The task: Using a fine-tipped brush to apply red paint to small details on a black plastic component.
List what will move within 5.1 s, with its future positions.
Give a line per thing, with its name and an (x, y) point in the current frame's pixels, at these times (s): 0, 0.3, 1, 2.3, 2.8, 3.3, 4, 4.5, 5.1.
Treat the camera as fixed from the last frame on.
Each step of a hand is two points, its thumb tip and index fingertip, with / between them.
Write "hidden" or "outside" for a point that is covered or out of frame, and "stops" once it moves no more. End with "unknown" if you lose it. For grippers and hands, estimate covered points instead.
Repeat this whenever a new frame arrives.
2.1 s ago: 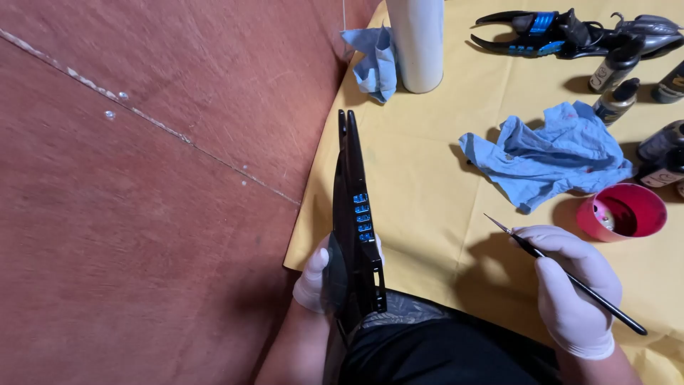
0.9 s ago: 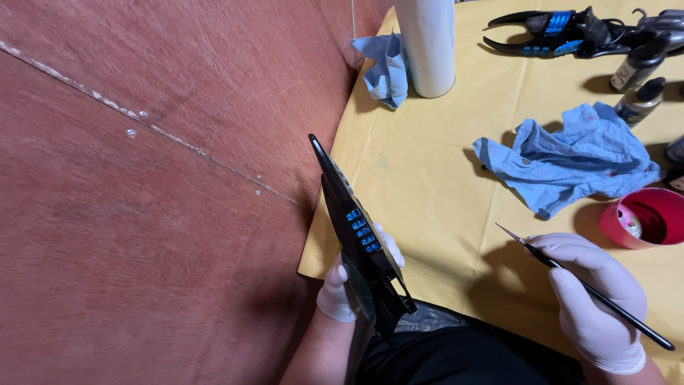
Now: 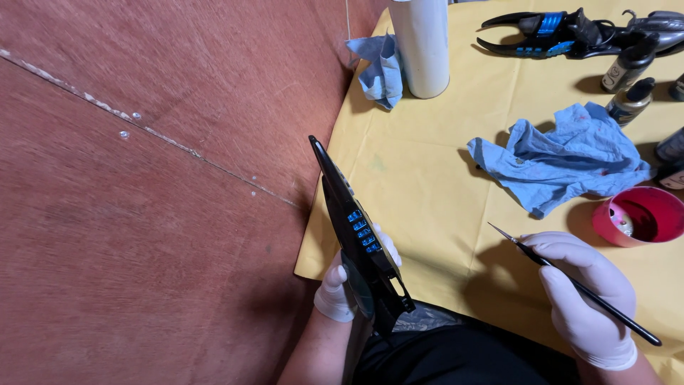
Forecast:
black plastic model vehicle body: (366, 273) (366, 273) (367, 282) (370, 286) (368, 284) (381, 267) (403, 258) (413, 238) (419, 109)
fine-tipped black paintbrush: (576, 284) (575, 283) (579, 280) (571, 282) (568, 280) (566, 288) (603, 278) (613, 283) (629, 243)
left hand: (343, 270)/(378, 228) (344, 270)/(379, 229) (349, 258)/(382, 241) (351, 257)/(376, 265) (351, 252)/(377, 262) (367, 278)/(367, 235) (398, 276)/(376, 236) (395, 256)/(408, 196) (351, 273)/(239, 223)
right hand: (545, 270)/(542, 253) (546, 268)/(542, 251) (559, 264)/(549, 246) (562, 276)/(544, 243) (558, 274)/(541, 241) (549, 273)/(532, 245) (516, 275)/(535, 236) (529, 260)/(540, 238) (559, 222)/(598, 195)

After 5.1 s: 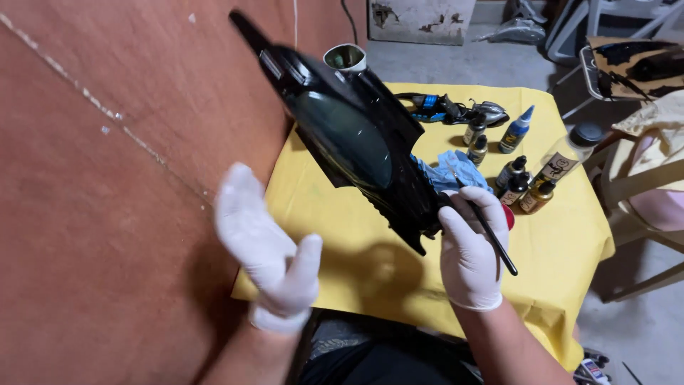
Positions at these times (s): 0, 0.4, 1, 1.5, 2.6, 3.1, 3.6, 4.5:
black plastic model vehicle body: (353, 137) (369, 118) (335, 145) (352, 150) (332, 163) (367, 167) (322, 206) (332, 204)
fine-tipped black paintbrush: (483, 222) (467, 226) (529, 243) (579, 234) (542, 225) (508, 249) (439, 253) (429, 256)
left hand: (309, 238)/(226, 190) (399, 225)/(381, 181) (385, 231)/(361, 194) (389, 247)/(374, 206) (376, 254)/(373, 223) (387, 232)/(396, 235) (384, 255)/(387, 247) (403, 260)/(399, 254)
right hand: (445, 213)/(464, 194) (435, 221)/(457, 203) (537, 251)/(515, 228) (545, 224)/(542, 217) (512, 214)/(516, 209) (487, 252)/(499, 243) (414, 248)/(420, 233) (403, 240)/(409, 232)

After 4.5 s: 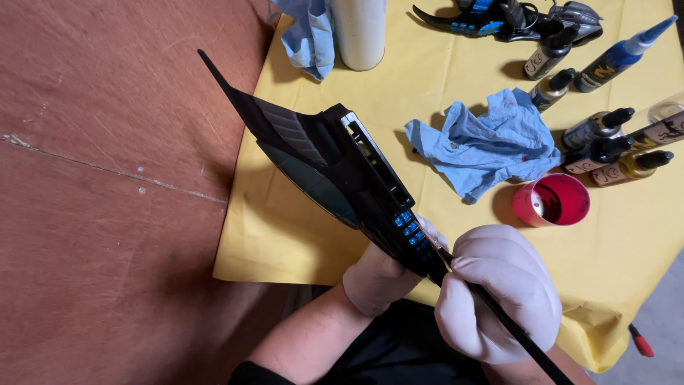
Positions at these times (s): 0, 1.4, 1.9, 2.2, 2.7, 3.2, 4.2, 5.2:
black plastic model vehicle body: (337, 174) (336, 174) (335, 175) (336, 176) (335, 175) (336, 175) (335, 176) (359, 156)
fine-tipped black paintbrush: (497, 310) (494, 308) (493, 308) (491, 307) (491, 307) (493, 308) (492, 309) (560, 278)
left hand: (434, 260)/(428, 248) (430, 264)/(428, 243) (426, 267)/(427, 244) (424, 267)/(427, 243) (419, 269)/(426, 243) (414, 272)/(426, 243) (399, 271)/(422, 240) (422, 256)/(435, 231)
right hand: (451, 270)/(464, 262) (448, 258)/(455, 255) (446, 261)/(453, 257) (443, 262)/(453, 256) (444, 261)/(452, 256) (443, 263)/(454, 256) (449, 259)/(454, 259) (495, 232)/(507, 232)

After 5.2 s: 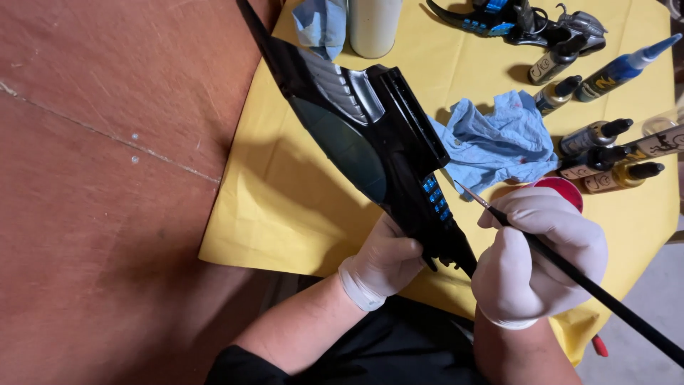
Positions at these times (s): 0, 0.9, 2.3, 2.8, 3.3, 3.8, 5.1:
black plastic model vehicle body: (369, 141) (355, 150) (354, 149) (354, 149) (354, 149) (353, 148) (356, 156)
fine-tipped black paintbrush: (572, 273) (545, 306) (541, 304) (540, 302) (540, 304) (536, 303) (613, 221)
left hand: (426, 247)/(440, 223) (424, 250)/(443, 230) (405, 251)/(440, 233) (404, 251)/(439, 231) (403, 251)/(441, 230) (404, 251)/(439, 233) (416, 254)/(431, 215)
right hand: (508, 225)/(522, 226) (476, 254)/(487, 249) (466, 247)/(477, 241) (468, 246)/(477, 240) (467, 248)/(476, 243) (465, 245)/(475, 240) (580, 205)/(582, 201)

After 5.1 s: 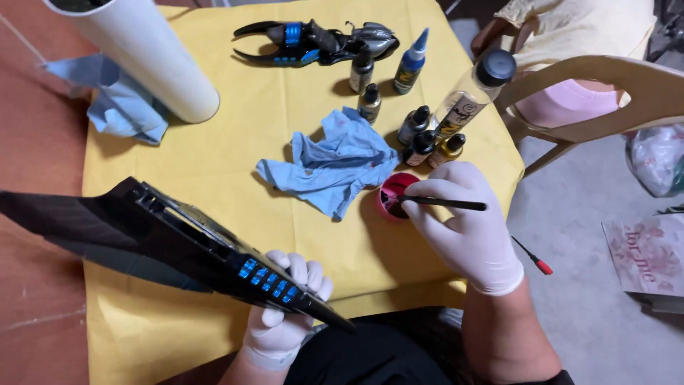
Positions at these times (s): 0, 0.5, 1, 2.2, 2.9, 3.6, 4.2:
black plastic model vehicle body: (166, 248) (172, 243) (170, 248) (178, 254) stops
fine-tipped black paintbrush: (436, 202) (426, 200) (444, 266) (379, 332) (370, 338) stops
left hand: (269, 316)/(283, 264) (277, 311)/(286, 264) (270, 322)/(281, 268) (272, 322)/(293, 276) (270, 323)/(294, 280) stops
right hand: (409, 197)/(407, 194) (401, 198)/(399, 190) (435, 280)/(435, 250) (328, 316)/(333, 301) (315, 319)/(322, 305) stops

